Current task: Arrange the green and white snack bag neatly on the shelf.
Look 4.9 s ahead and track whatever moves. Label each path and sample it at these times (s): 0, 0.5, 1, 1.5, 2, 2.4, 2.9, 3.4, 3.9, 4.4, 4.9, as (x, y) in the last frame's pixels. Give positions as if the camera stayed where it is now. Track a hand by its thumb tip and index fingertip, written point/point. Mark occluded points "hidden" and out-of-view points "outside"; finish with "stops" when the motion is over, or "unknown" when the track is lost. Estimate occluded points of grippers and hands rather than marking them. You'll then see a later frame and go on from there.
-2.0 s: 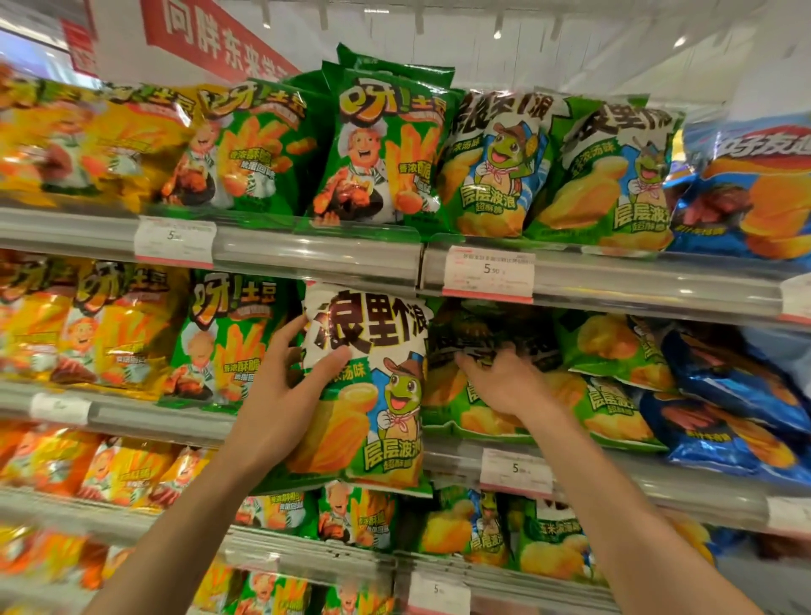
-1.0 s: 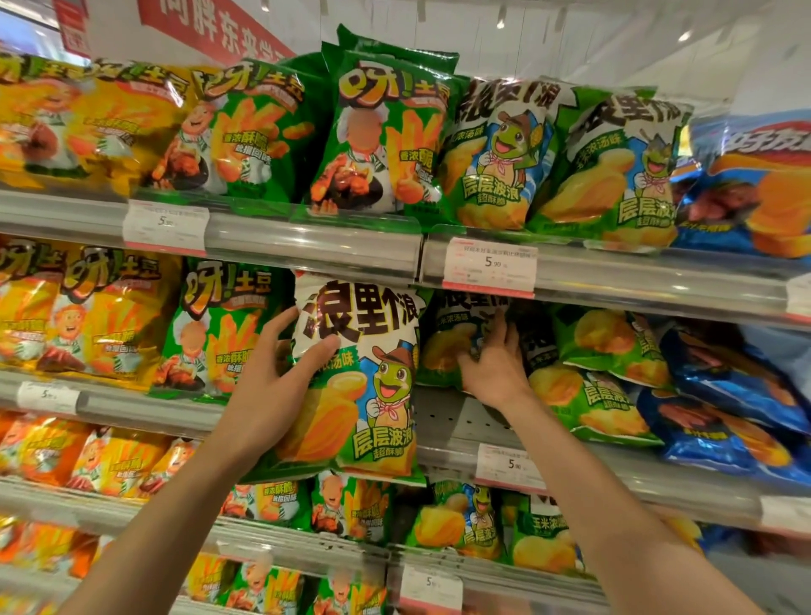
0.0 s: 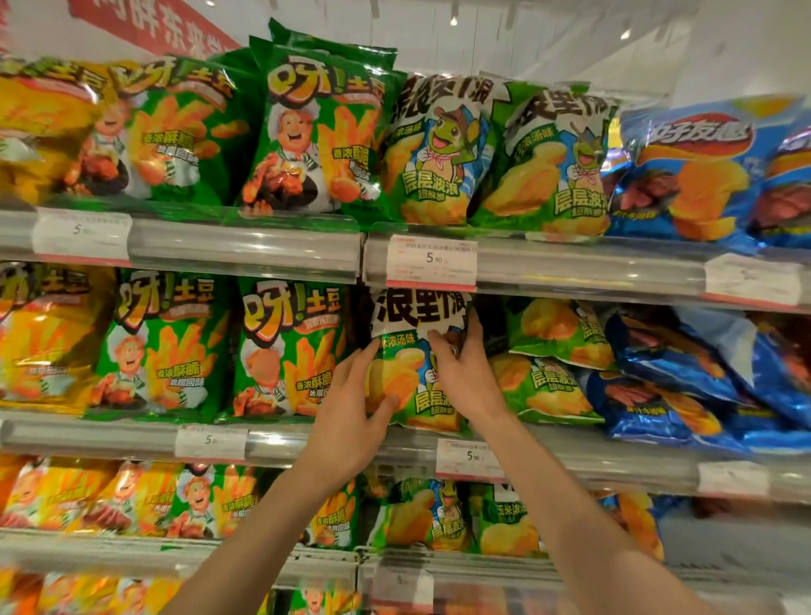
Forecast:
green and white snack bag: (558, 330) (558, 330) (547, 325) (538, 344) (546, 375) (475, 386) (436, 385) (434, 385) (453, 386) (510, 361) (507, 364)
green and white snack bag: (542, 387) (542, 387) (542, 387) (542, 387) (530, 375) (522, 367) (515, 360) (508, 346) (526, 348) hidden hidden
left hand: (399, 393)/(375, 335) (395, 392)/(377, 342) (466, 369)/(467, 353) (516, 330)/(487, 310) (534, 387)/(491, 328) (469, 367)/(431, 311) (426, 372)/(382, 308) (426, 370)/(385, 308) (445, 369)/(408, 316) (445, 355)/(425, 325) (440, 385)/(413, 339)
right hand: (429, 332)/(464, 306) (469, 368)/(476, 335) (541, 361)/(559, 307) (533, 393)/(538, 343) (566, 361)/(597, 330) (531, 370)/(540, 339) (498, 357)/(542, 329) (489, 346)/(526, 305) (524, 326)/(533, 314) (532, 324)/(549, 303) (494, 358)/(552, 308)

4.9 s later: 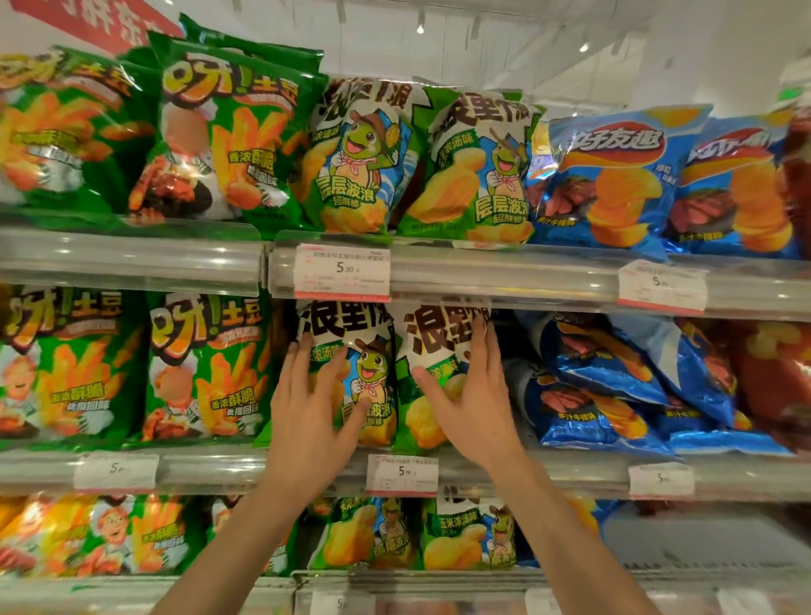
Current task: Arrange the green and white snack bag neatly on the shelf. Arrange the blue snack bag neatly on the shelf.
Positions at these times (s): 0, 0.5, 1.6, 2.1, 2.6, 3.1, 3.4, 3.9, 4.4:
blue snack bag: (593, 356) (593, 356) (593, 356) (600, 353) (594, 368) (608, 393) (575, 407) (493, 401) (499, 401)
blue snack bag: (589, 415) (589, 415) (589, 415) (589, 415) (589, 415) (589, 415) (578, 408) (561, 399) (552, 363)
left hand: (367, 399)/(343, 351) (330, 397)/(320, 371) (628, 431)/(594, 416) (612, 341)/(567, 321) (590, 373)/(569, 341) (620, 395)/(549, 351) (590, 388)/(510, 347) (489, 396)/(453, 356) (486, 393)/(465, 360)
right hand: (419, 369)/(482, 315) (466, 421)/(482, 386) (755, 489)/(742, 478) (668, 377)/(652, 355) (664, 356)/(661, 340) (653, 379)/(645, 395) (626, 392)/(609, 400) (558, 382)/(584, 369) (553, 364)/(586, 329)

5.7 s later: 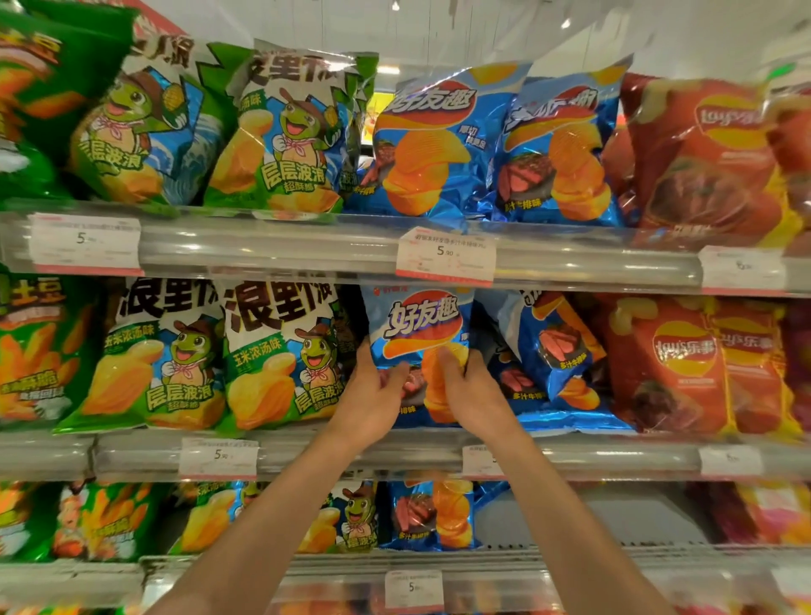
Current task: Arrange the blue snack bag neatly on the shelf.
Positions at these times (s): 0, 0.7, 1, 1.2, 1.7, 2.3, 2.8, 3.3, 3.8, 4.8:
blue snack bag: (547, 340) (547, 340) (547, 340) (553, 338) (552, 345) (515, 388) (449, 385) (434, 379) (439, 384) (513, 370)
blue snack bag: (551, 401) (551, 401) (551, 401) (551, 401) (551, 401) (539, 387) (529, 376) (527, 352) (519, 336) hidden
left hand: (403, 363)/(379, 330) (410, 424)/(410, 412) (516, 392)/(504, 381) (580, 352)/(530, 318) (564, 352)/(541, 301) (526, 361)/(466, 331) (444, 350)/(406, 324) (420, 345)/(384, 321) (430, 352)/(392, 327) (451, 393)/(426, 358)
right hand: (445, 344)/(446, 363) (582, 428)/(576, 411) (639, 400)/(634, 385) (644, 388)/(646, 350) (652, 372)/(646, 341) (566, 378)/(569, 352) (512, 364)/(556, 349) (521, 346)/(559, 310) (509, 327)/(552, 301) (529, 365)/(569, 326)

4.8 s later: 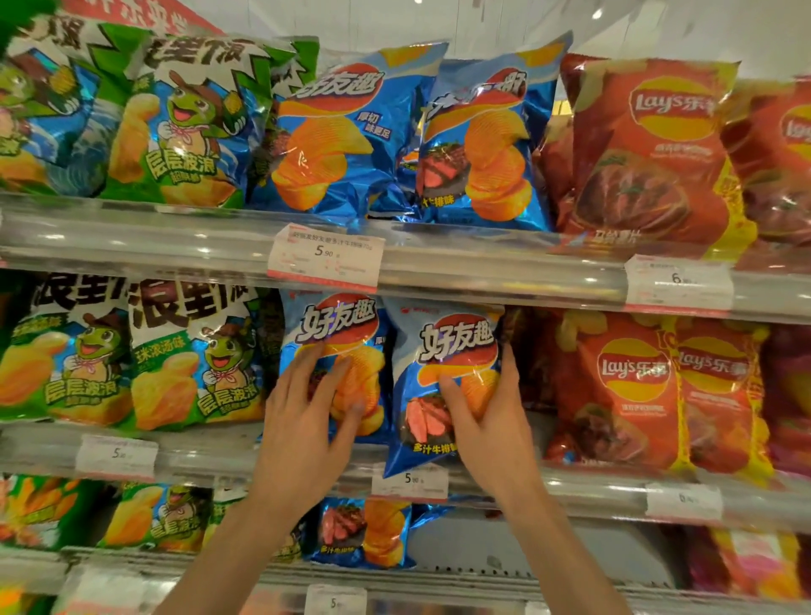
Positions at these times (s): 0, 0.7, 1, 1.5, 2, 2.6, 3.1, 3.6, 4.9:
blue snack bag: (444, 383) (456, 374) (458, 372) (458, 372) (472, 375) (466, 367) (472, 369) (475, 371) (477, 379)
left hand: (360, 405)/(345, 364) (350, 399)/(344, 363) (352, 449)/(355, 418) (424, 479)/(420, 448) (458, 364)/(413, 324) (445, 313)/(434, 314) (456, 332)/(430, 327) (453, 330)/(428, 321) (323, 443)/(320, 411)
right hand: (443, 380)/(504, 338) (470, 413)/(503, 378) (530, 513)/(530, 496) (602, 509)/(595, 499) (505, 355)/(505, 348) (509, 336)/(507, 338) (509, 333)/(503, 348) (516, 329)/(512, 347) (514, 490)/(504, 486)

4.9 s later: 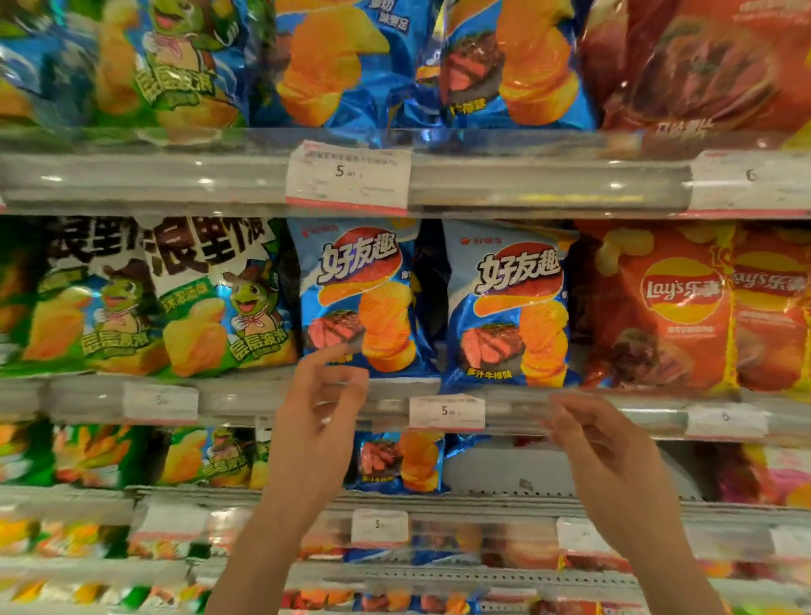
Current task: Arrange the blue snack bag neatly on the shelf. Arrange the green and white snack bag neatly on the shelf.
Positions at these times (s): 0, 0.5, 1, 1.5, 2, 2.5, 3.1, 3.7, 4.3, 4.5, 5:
blue snack bag: (361, 299) (361, 299) (368, 303) (377, 302) (376, 304) (376, 304) (380, 302) (378, 302) (367, 300) stops
left hand: (360, 377)/(354, 346) (264, 359)/(264, 334) (339, 242)/(296, 218) (330, 231)/(316, 230) (336, 251)/(320, 244) (338, 249)/(311, 235) (398, 313)/(347, 239) (373, 312)/(335, 249) (218, 424)/(219, 393) (137, 424)/(145, 395) (75, 413)/(87, 383)
right hand: (554, 413)/(544, 410) (446, 402)/(438, 399) (393, 239)/(395, 265) (416, 235)/(422, 239) (393, 239)/(431, 251) (395, 246)/(432, 243) (468, 299)/(528, 258) (482, 320)/(510, 295) (400, 448)/(401, 433) (336, 470)/(340, 452) (241, 473)/(249, 455)

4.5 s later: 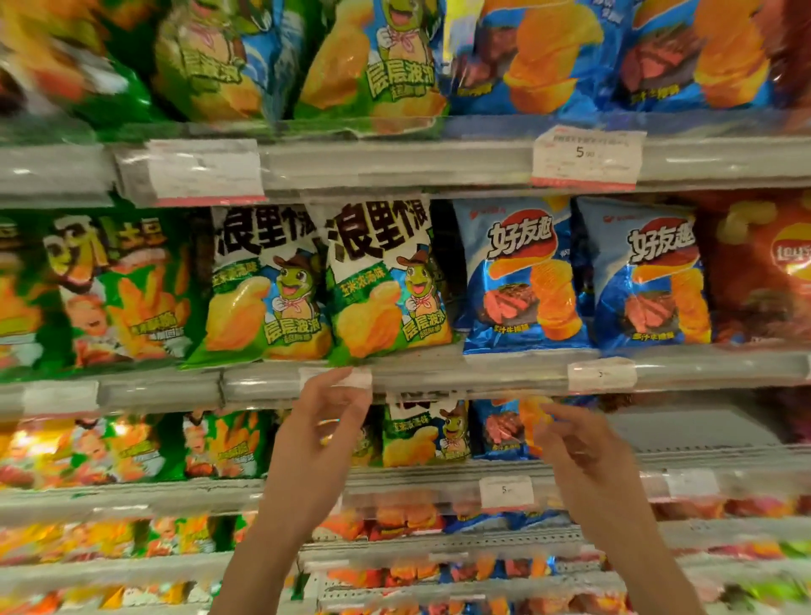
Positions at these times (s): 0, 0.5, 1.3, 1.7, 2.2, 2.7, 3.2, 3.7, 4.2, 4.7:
green and white snack bag: (387, 279) (387, 279) (399, 280) stops
left hand: (361, 399)/(356, 374) (303, 392)/(303, 365) (359, 222)/(318, 213) (354, 222)/(335, 232) (361, 221)/(340, 227) (421, 285)/(369, 223) (432, 287)/(377, 230) (315, 345)/(310, 319) (186, 363)/(195, 345) (213, 321)/(207, 286)
right hand: (540, 428)/(535, 413) (465, 436)/(462, 421) (425, 228)/(429, 222) (426, 217)/(433, 229) (419, 230)/(442, 248) (468, 272)/(487, 238) (479, 281)/(512, 245) (471, 361)/(473, 350) (346, 391)/(346, 378) (288, 315)/(309, 293)

